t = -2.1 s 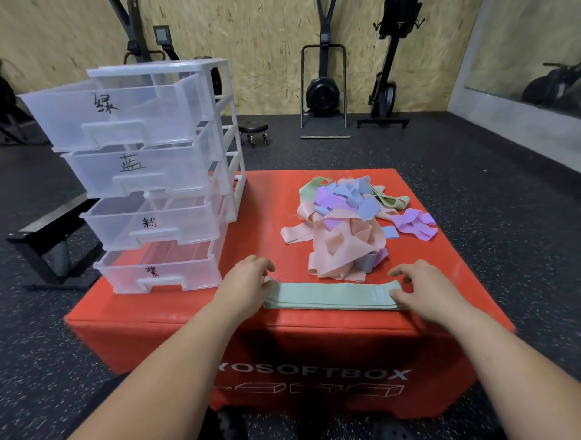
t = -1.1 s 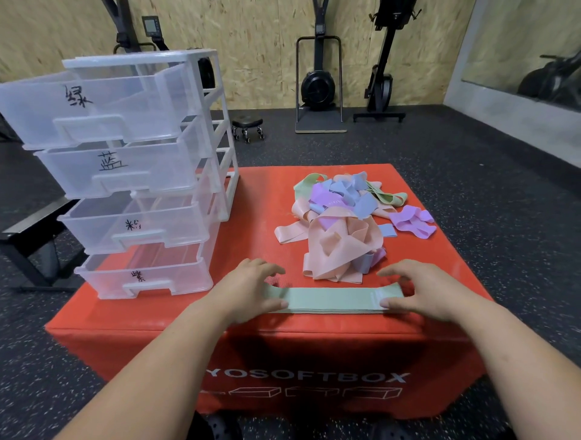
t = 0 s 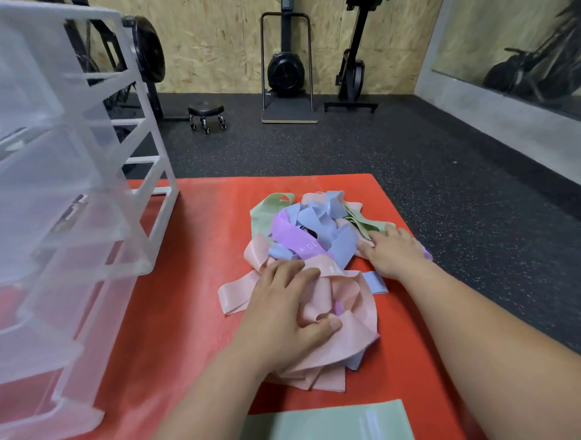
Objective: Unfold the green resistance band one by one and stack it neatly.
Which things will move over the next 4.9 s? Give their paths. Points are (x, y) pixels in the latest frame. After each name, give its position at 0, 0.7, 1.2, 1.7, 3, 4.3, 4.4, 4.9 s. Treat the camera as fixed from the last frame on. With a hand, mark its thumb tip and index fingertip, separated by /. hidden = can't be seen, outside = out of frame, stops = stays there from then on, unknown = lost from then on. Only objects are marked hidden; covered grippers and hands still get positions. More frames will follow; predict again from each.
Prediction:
green resistance band: (368, 223) (350, 239) (320, 343) (323, 339) (313, 325) (307, 375) (310, 388) (291, 433)
left hand: (336, 318)/(317, 271) (336, 330)/(309, 271) (293, 321)/(286, 291) (294, 321)/(291, 295) (313, 322)/(307, 305) (207, 381)/(201, 376) (196, 379)/(184, 383) (167, 411)/(151, 419)
right hand: (360, 242)/(371, 241) (379, 221)/(369, 214) (324, 331)/(316, 304) (320, 311)/(320, 286) (325, 283)/(319, 272) (394, 343)/(386, 342) (394, 354)/(388, 357) (395, 407)/(399, 400)

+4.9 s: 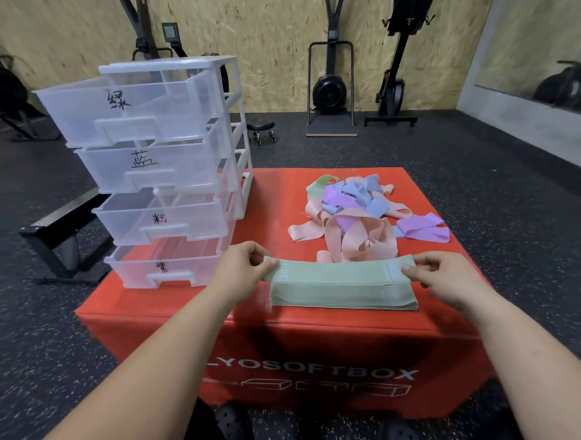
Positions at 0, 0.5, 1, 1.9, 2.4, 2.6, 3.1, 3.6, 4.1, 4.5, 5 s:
green resistance band: (341, 272) (340, 289) (342, 292) stops
green resistance band: hidden hidden hidden hidden hidden hidden (343, 219) (345, 226) (350, 166) (353, 157) (335, 227)
pile of pink, blue and purple bands: (358, 220) (358, 220) (358, 220) (358, 220) (354, 216) (357, 213) (360, 210) (363, 203) (370, 207) stops
left hand: (275, 261)/(267, 262) (278, 271)/(277, 266) (288, 302)/(292, 264) (307, 281)/(300, 258) (317, 257)/(311, 224) (320, 247)/(312, 217) (328, 236)/(318, 209) (329, 238)/(318, 212) (323, 229)/(315, 206) (327, 225)/(321, 203) (329, 247)/(324, 235)
right hand: (402, 270)/(405, 266) (400, 285)/(399, 274) (403, 316)/(389, 274) (382, 287)/(380, 258) (338, 249)/(325, 220) (359, 229)/(343, 223) (367, 221)/(372, 208) (343, 229)/(351, 229) (374, 146)/(375, 149) (380, 134)/(378, 138) (347, 256)/(352, 249)

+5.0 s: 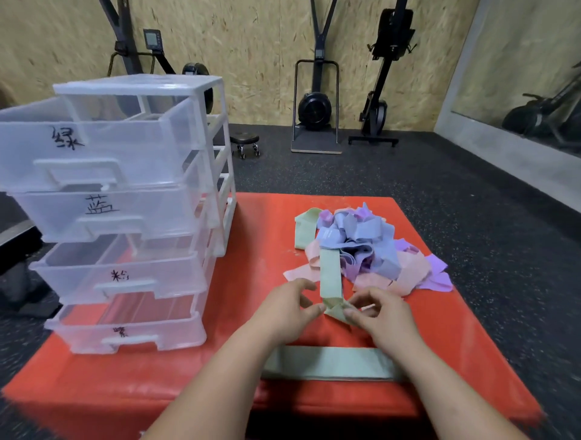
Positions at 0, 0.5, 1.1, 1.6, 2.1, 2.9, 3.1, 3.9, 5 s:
green resistance band: (331, 283) (322, 289) (344, 287) (355, 314) (364, 287) (347, 323) (340, 345) (337, 359) (337, 362)
left hand: (323, 306)/(317, 288) (299, 301)/(299, 292) (329, 289)/(329, 265) (352, 313)/(344, 304) (321, 304)/(315, 296) (266, 313)/(265, 307) (263, 333)/(265, 328) (283, 380)/(283, 331) (298, 319)/(290, 288)
right hand: (344, 316)/(349, 308) (329, 301)/(330, 301) (352, 293)/(348, 261) (364, 309)/(362, 277) (395, 278)/(404, 264) (420, 322)/(424, 301) (414, 340)/(415, 319) (400, 385)/(390, 345) (350, 325)/(346, 301)

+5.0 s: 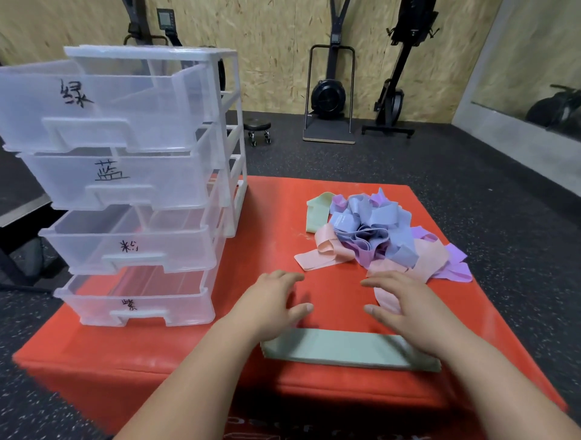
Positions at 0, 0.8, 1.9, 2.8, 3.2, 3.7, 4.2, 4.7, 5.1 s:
green resistance band: (318, 210) (319, 206) (367, 281) (382, 281) (366, 241) (357, 254) (356, 278) (353, 314) (348, 341)
left hand: (310, 301)/(302, 270) (305, 273)/(299, 250) (334, 291)/(333, 272) (360, 286)/(355, 290) (296, 238)/(296, 240) (278, 253)/(282, 255) (284, 267)/(288, 264) (274, 289)/(271, 290) (269, 312)/(268, 306)
right hand: (365, 309)/(361, 285) (324, 225)/(331, 228) (405, 287)/(404, 275) (390, 261)/(389, 255) (438, 248)/(442, 247) (439, 259)/(439, 254) (427, 275)/(425, 268) (432, 310)/(431, 295) (422, 336)/(418, 323)

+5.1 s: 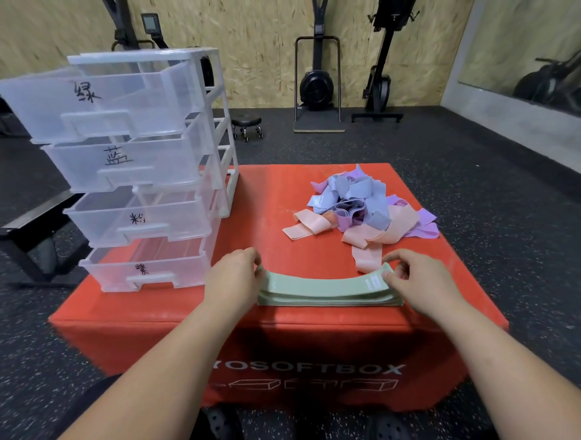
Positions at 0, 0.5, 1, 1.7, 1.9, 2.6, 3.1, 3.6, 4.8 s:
stack of green resistance bands: (329, 298) (329, 290) (331, 292) (340, 292) (340, 292) (345, 290) (337, 290) (332, 291) (277, 286)
green resistance band: (327, 287) (329, 288) (331, 290) (340, 290) (340, 290) (345, 287) hidden hidden hidden
left hand: (259, 266)/(258, 263) (277, 275)/(268, 255) (282, 307)/(284, 271) (297, 304)/(301, 276) (295, 304)/(299, 281) (303, 306)/(301, 281) (357, 242)/(351, 256) (343, 266)/(334, 246) (243, 275)/(239, 266)
right hand: (387, 276)/(382, 265) (378, 291)/(372, 271) (387, 309)/(375, 278) (387, 284)/(389, 275) (388, 289)/(389, 278) (390, 279)/(392, 264) (365, 249)/(368, 246) (341, 281)/(350, 239) (297, 301)/(290, 259)

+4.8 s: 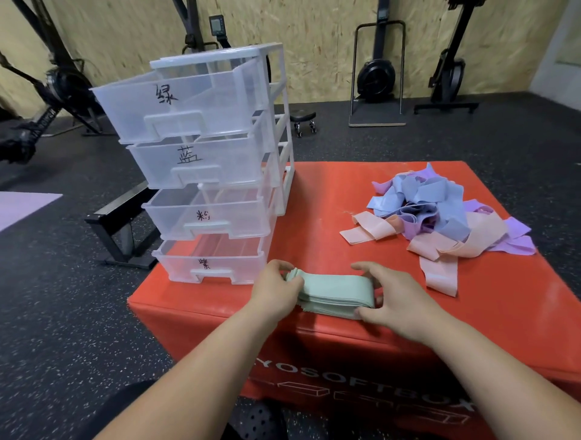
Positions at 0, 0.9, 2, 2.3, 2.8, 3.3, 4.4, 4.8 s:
stack of green resistance bands: (334, 294) (348, 296) (344, 298) (341, 299) (325, 257) (318, 216) (309, 207) (309, 202)
left hand: (300, 280)/(295, 269) (337, 299)/(338, 269) (332, 312)/(332, 277) (330, 311)/(329, 275) (334, 252)/(329, 244) (317, 220)/(312, 211) (317, 216)/(303, 209) (324, 224)/(308, 210)
right hand: (357, 314)/(350, 267) (363, 317)/(357, 287) (356, 295)/(369, 278) (350, 297)/(369, 282) (333, 237)/(325, 207) (320, 201)/(315, 183) (311, 194)/(310, 184) (332, 205)/(331, 196)

